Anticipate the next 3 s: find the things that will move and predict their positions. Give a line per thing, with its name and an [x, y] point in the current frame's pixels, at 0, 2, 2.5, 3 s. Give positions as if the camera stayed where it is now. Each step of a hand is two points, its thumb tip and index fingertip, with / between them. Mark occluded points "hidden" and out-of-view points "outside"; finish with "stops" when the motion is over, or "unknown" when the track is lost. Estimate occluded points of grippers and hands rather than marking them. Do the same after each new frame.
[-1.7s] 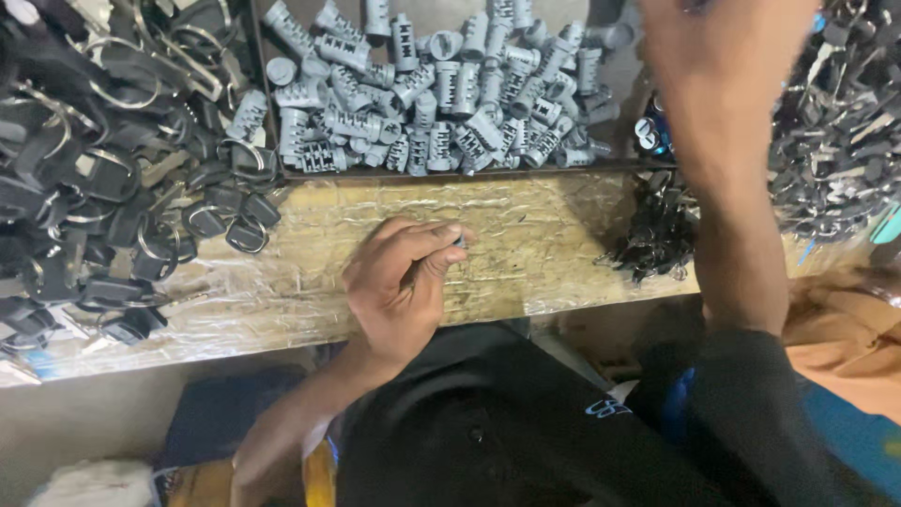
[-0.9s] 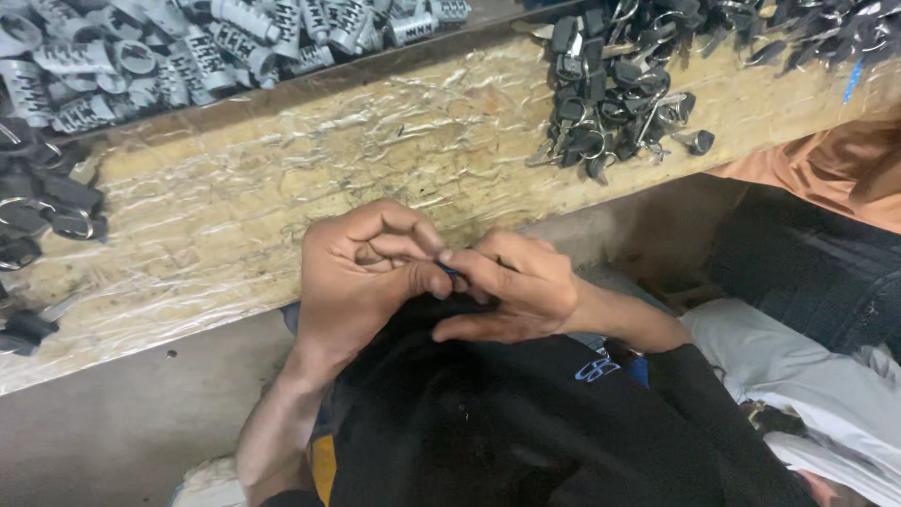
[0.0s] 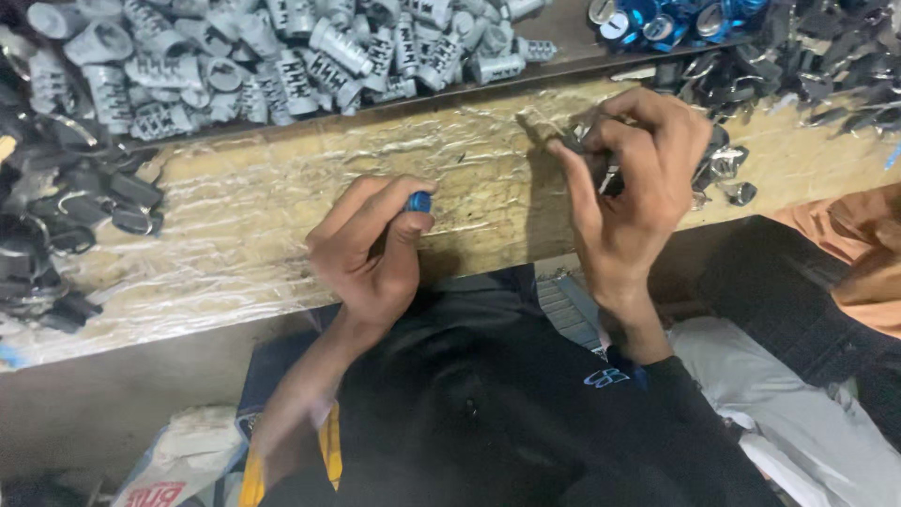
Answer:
grey lock cylinder: [414, 207] [438, 167] [418, 171] [418, 171]
blue lock cap: [420, 203] [451, 163] [438, 169] [438, 169]
pair of black-headed keys on a ring: [588, 141] [473, 152] stops
left hand: [426, 201]/[421, 181] [439, 189]/[450, 171] [392, 178]/[382, 163] [394, 179]/[394, 179]
right hand: [558, 146]/[596, 137] [546, 77]/[542, 78] outside unknown

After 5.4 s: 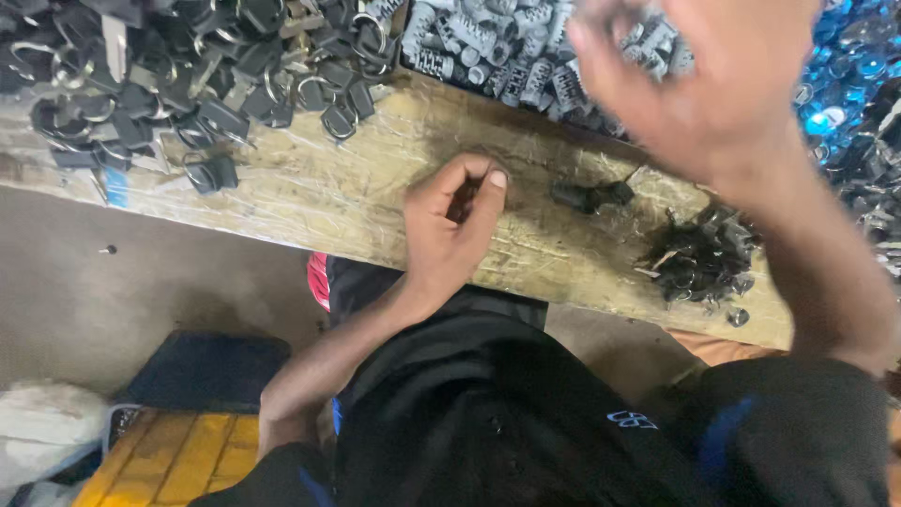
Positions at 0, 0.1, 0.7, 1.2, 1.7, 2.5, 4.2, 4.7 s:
grey lock cylinder: hidden hidden hidden hidden hidden [587, 249] [530, 226] [522, 210]
left hand: [502, 172]/[503, 188] [515, 199]/[528, 202] [536, 235]/[550, 230] [538, 229]/[551, 229] [497, 194]/[495, 190] [561, 232]/[568, 251] [531, 219]/[531, 205] [523, 211]/[521, 197]
right hand: [603, 37]/[609, 24] [585, 189]/[604, 181] [558, 236]/[579, 237] [549, 231]/[557, 210] unknown

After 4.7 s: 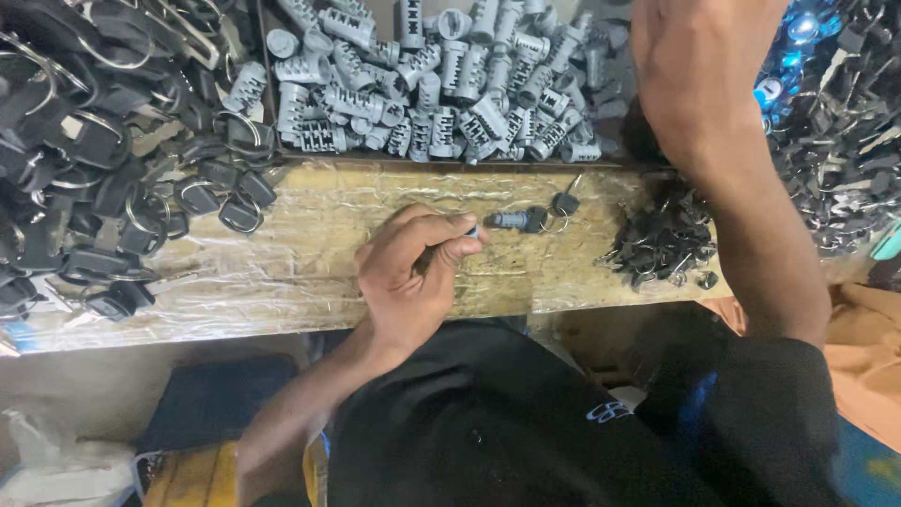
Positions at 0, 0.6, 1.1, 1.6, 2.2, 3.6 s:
grey lock cylinder: [508, 220] [508, 220] [508, 220] [508, 220] [548, 180] hidden
blue lock cap: [524, 220] [524, 220] [524, 220] [524, 220] [546, 202] hidden
pair of black-headed keys on a ring: [552, 214] [552, 214] [552, 214] [545, 216] [548, 247] hidden
grey lock cylinder: [470, 232] [470, 230] [497, 325] [468, 250] [467, 276] hidden
blue lock cap: hidden hidden [509, 310] [473, 245] [473, 272] hidden
left hand: [472, 232]/[466, 220] [472, 234]/[470, 229] [500, 314]/[498, 290] [482, 258]/[481, 239] [475, 285]/[481, 259] [490, 249]/[488, 250]
right hand: [672, 18]/[674, 34] [674, 125]/[669, 120] [499, 342]/[521, 300] [558, 244]/[548, 226] [561, 257]/[563, 243] outside

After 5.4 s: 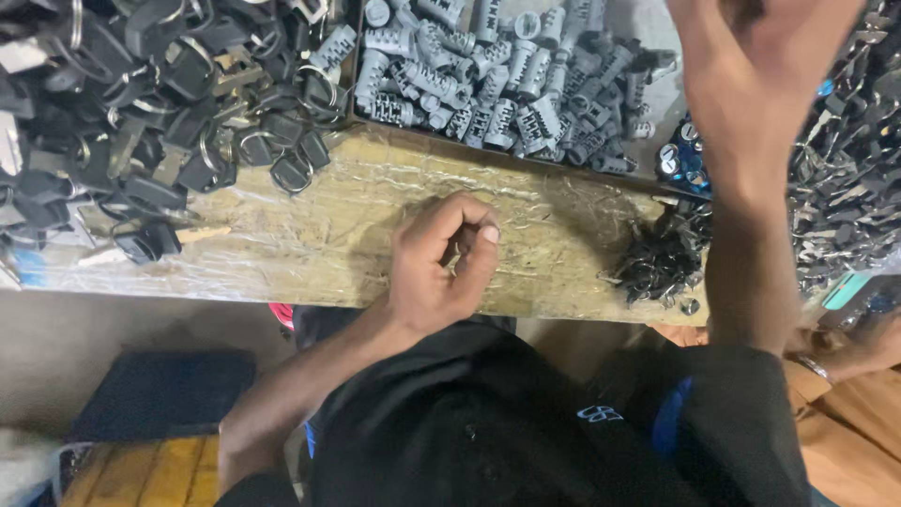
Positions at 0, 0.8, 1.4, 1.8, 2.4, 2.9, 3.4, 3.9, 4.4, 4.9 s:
left hand: [496, 227]/[492, 232] [547, 271]/[543, 269] [479, 197]/[480, 200] [487, 201]/[486, 204] [524, 252]/[535, 252] [517, 254]/[525, 247] [508, 230]/[510, 230] [541, 234]/[547, 239] [555, 276]/[552, 289] [549, 278]/[540, 286]

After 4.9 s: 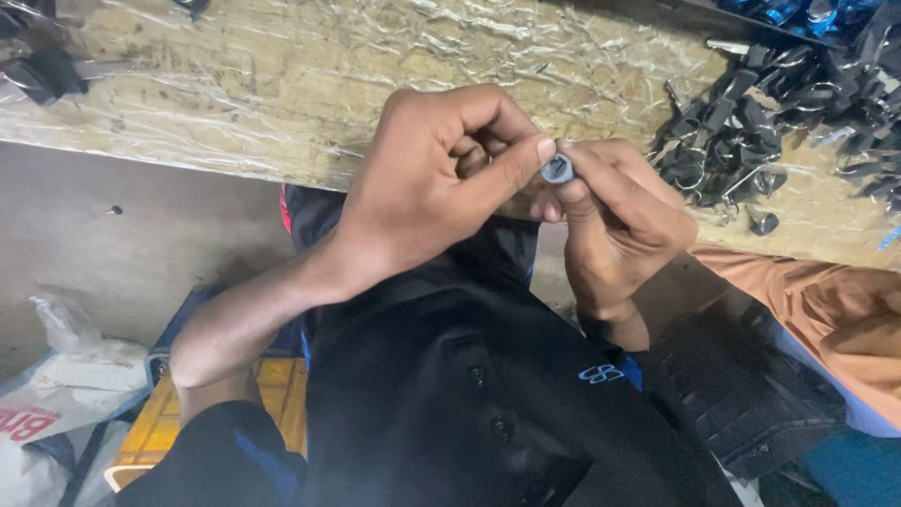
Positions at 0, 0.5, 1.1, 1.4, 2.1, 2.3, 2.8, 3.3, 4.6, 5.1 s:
grey lock cylinder: [558, 169] [550, 151] [501, 104] [513, 104] [496, 79] [514, 129] [488, 235] [535, 173] [547, 107] [531, 102]
blue lock cap: hidden hidden hidden hidden hidden [534, 130] [493, 217] [532, 176] [555, 108] [547, 119]
pair of black-headed keys on a ring: hidden hidden hidden hidden hidden hidden hidden hidden [597, 95] [572, 116]
left hand: [545, 150]/[536, 164] [528, 147]/[516, 141] [487, 110]/[495, 99] [507, 116]/[506, 105] [497, 84]/[493, 67] [505, 137]/[498, 121] [486, 222]/[497, 178] [545, 177]/[547, 163] [532, 122]/[565, 103] [505, 149]/[549, 119]
right hand: [563, 176]/[561, 149] [568, 168]/[564, 140] outside outside outside [569, 128]/[571, 107] [492, 258]/[517, 204] [600, 181]/[645, 141] [640, 97]/[624, 116] unknown

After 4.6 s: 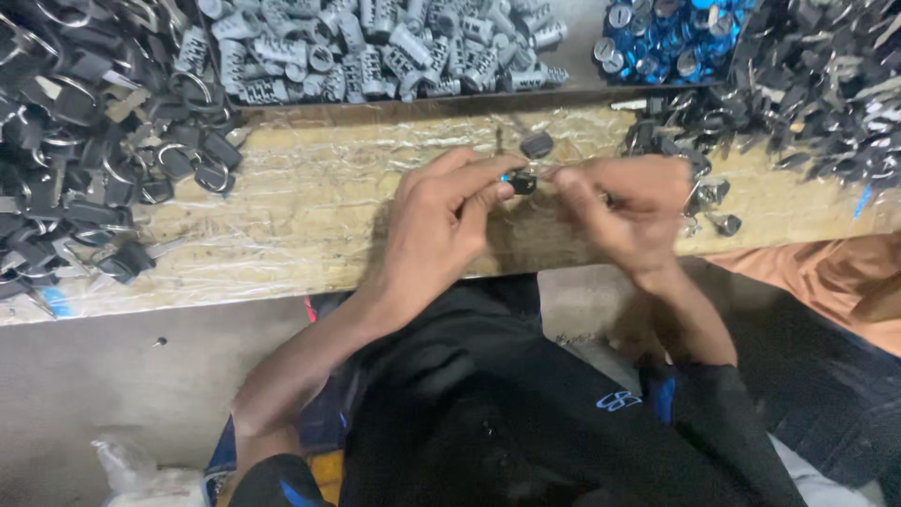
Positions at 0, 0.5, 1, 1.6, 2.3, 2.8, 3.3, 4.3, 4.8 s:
grey lock cylinder: [497, 182] [485, 178] [480, 173] [473, 165] stops
pair of black-headed keys on a ring: [531, 166] [519, 183] [511, 173] stops
left hand: [490, 194]/[512, 174] [477, 217]/[504, 187] [509, 193]/[512, 203] [481, 207]/[494, 236] [478, 165]/[474, 156] [480, 183]/[488, 182] [507, 199]/[509, 200] [481, 176]/[471, 173] [457, 166]/[461, 170]

